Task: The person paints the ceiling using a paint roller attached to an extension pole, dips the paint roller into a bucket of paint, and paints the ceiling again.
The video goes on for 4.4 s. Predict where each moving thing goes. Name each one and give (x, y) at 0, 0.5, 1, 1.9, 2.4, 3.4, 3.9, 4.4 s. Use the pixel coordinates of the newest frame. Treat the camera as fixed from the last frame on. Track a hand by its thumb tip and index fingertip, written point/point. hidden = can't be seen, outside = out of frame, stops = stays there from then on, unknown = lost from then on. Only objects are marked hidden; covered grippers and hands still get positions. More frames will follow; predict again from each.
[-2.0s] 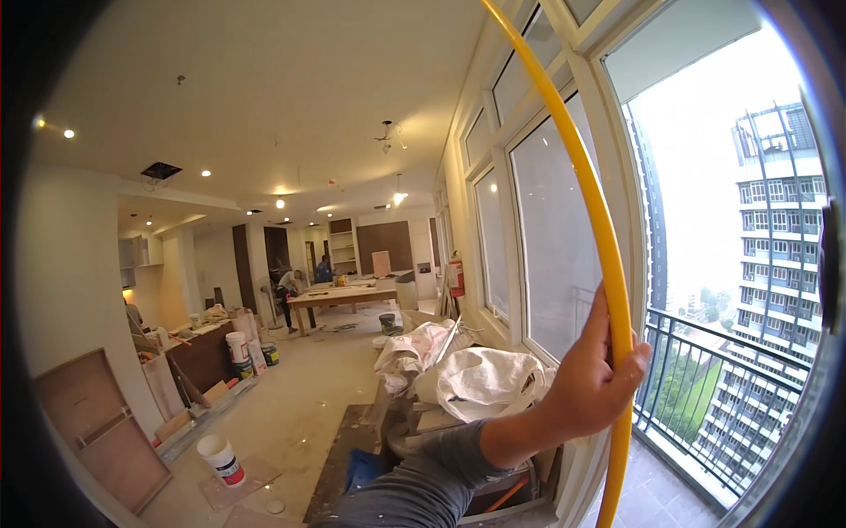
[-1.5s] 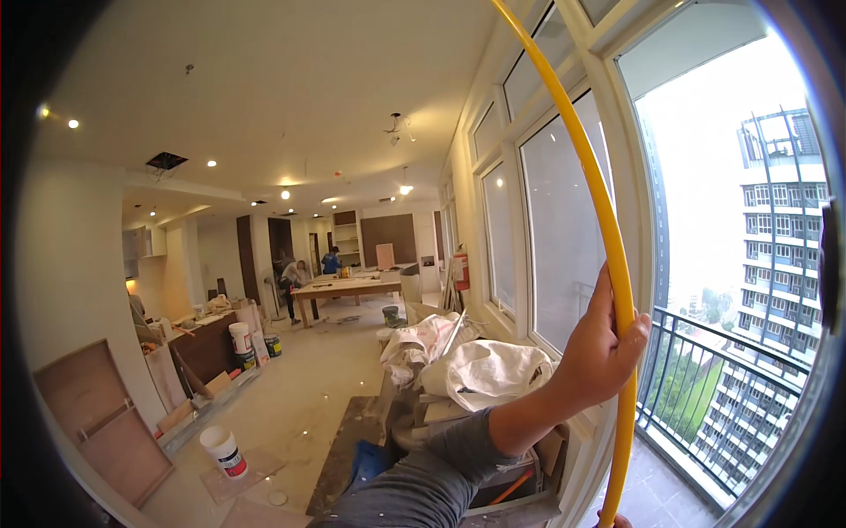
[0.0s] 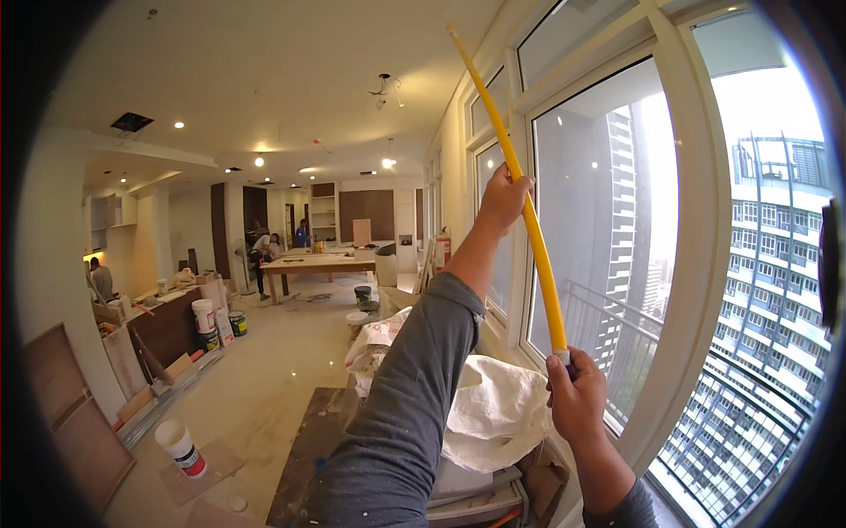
paint roller on yellow extension pole: (513, 165) (485, 223) (299, 376) (163, 439) (149, 457) (142, 404) (156, 398) (188, 409)
left hand: (531, 175)/(529, 172) (505, 254)/(502, 245) (321, 435)/(309, 417) (184, 519)/(176, 513) (141, 509)/(134, 515) (120, 377)/(113, 375) (149, 362)/(142, 362) (195, 364)/(195, 366)
right hand: (551, 358)/(556, 351) (503, 449)/(514, 439) outside (163, 456)/(169, 467) (148, 461)/(151, 466) (154, 436)/(155, 437) (164, 432)/(166, 432) (188, 440)/(187, 438)

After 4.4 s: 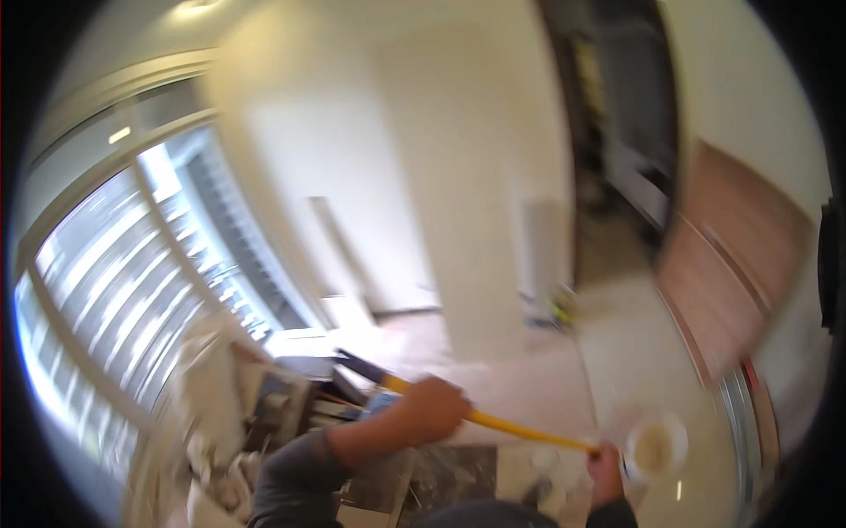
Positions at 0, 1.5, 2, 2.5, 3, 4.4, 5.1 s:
paint roller on yellow extension pole: (549, 438) outside outside outside (234, 430) hidden (46, 331)
left hand: (459, 420)/(450, 412) outside outside outside outside (109, 491)/(103, 486) (101, 440)/(98, 436)
right hand: (593, 448)/(596, 449) (566, 513)/(567, 511) (554, 523)/(556, 522) (516, 509)/(510, 510) (264, 350)/(274, 344) unknown

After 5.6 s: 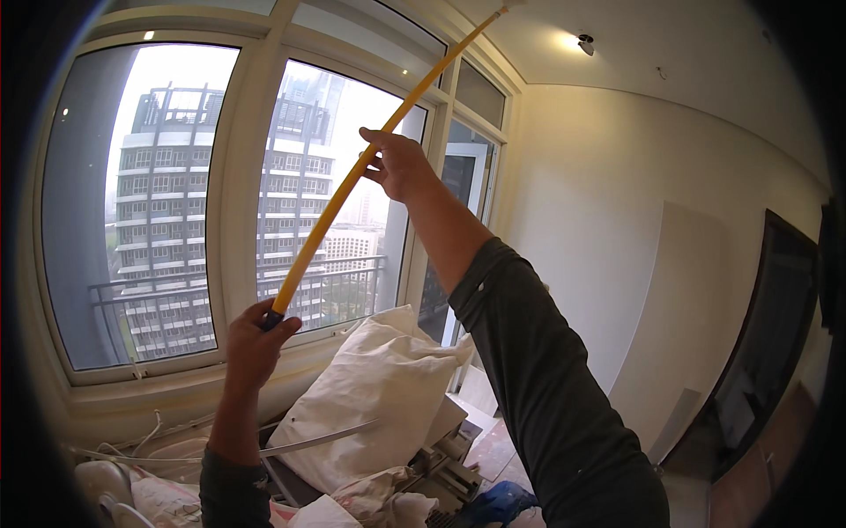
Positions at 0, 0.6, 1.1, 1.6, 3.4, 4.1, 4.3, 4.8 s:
paint roller on yellow extension pole: (373, 149) (331, 151) (175, 152) (76, 162) (335, 137) (125, 147) (92, 156) (68, 151)
left hand: (296, 318)/(282, 303) (260, 350)/(246, 333) (147, 401)/(138, 379) (85, 436)/(77, 410) (252, 346)/(238, 329) (112, 418)/(105, 396) (92, 428)/(86, 407) (83, 451)/(75, 424)
right hand: (360, 128)/(365, 134) (298, 147)/(316, 151) (103, 197)/(154, 181) unknown

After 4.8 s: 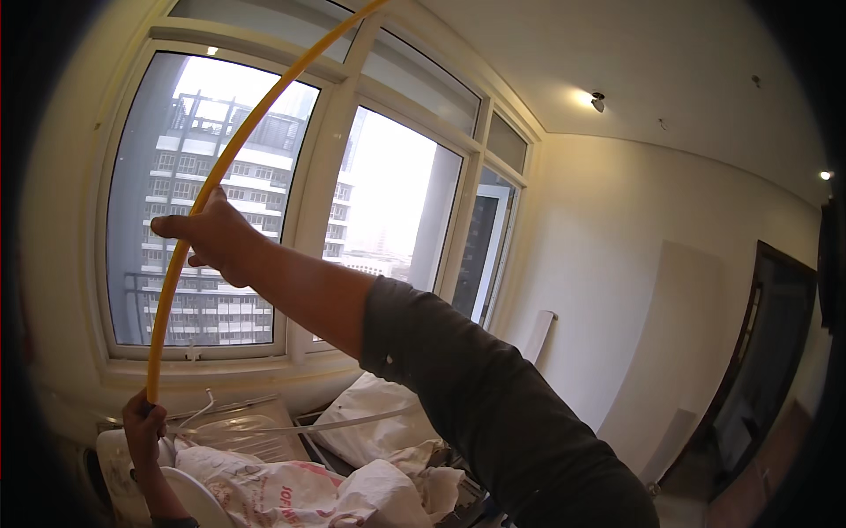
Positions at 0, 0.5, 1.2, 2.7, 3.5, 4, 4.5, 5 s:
paint roller on yellow extension pole: (227, 156) (314, 160) (447, 186) (305, 171) (230, 163) (302, 166) (397, 185) (452, 193)
left hand: (160, 407)/(153, 382) (214, 383)/(205, 360) (360, 334)/(344, 319) (222, 392)/(215, 372) (160, 413)/(153, 391) (207, 381)/(200, 360) (300, 339)/(291, 323) (379, 303)/(365, 294)
right hand: (157, 226)/(198, 201) (266, 194)/(285, 188) (429, 188)/(422, 191) (237, 220)/(281, 212) (161, 237)/(210, 199) (262, 207)/(283, 193) (380, 194)/(381, 191) (436, 185)/(436, 188)

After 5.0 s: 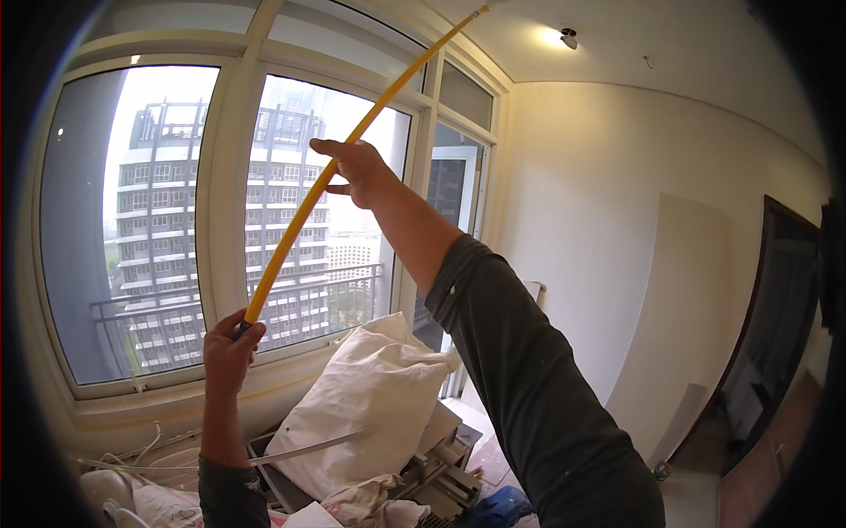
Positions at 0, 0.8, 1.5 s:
paint roller on yellow extension pole: (344, 148) (192, 158) (75, 187)
left hand: (260, 324)/(250, 310) (152, 415)/(147, 394) unknown
right hand: (309, 141)/(326, 146) (109, 219)/(191, 175) unknown

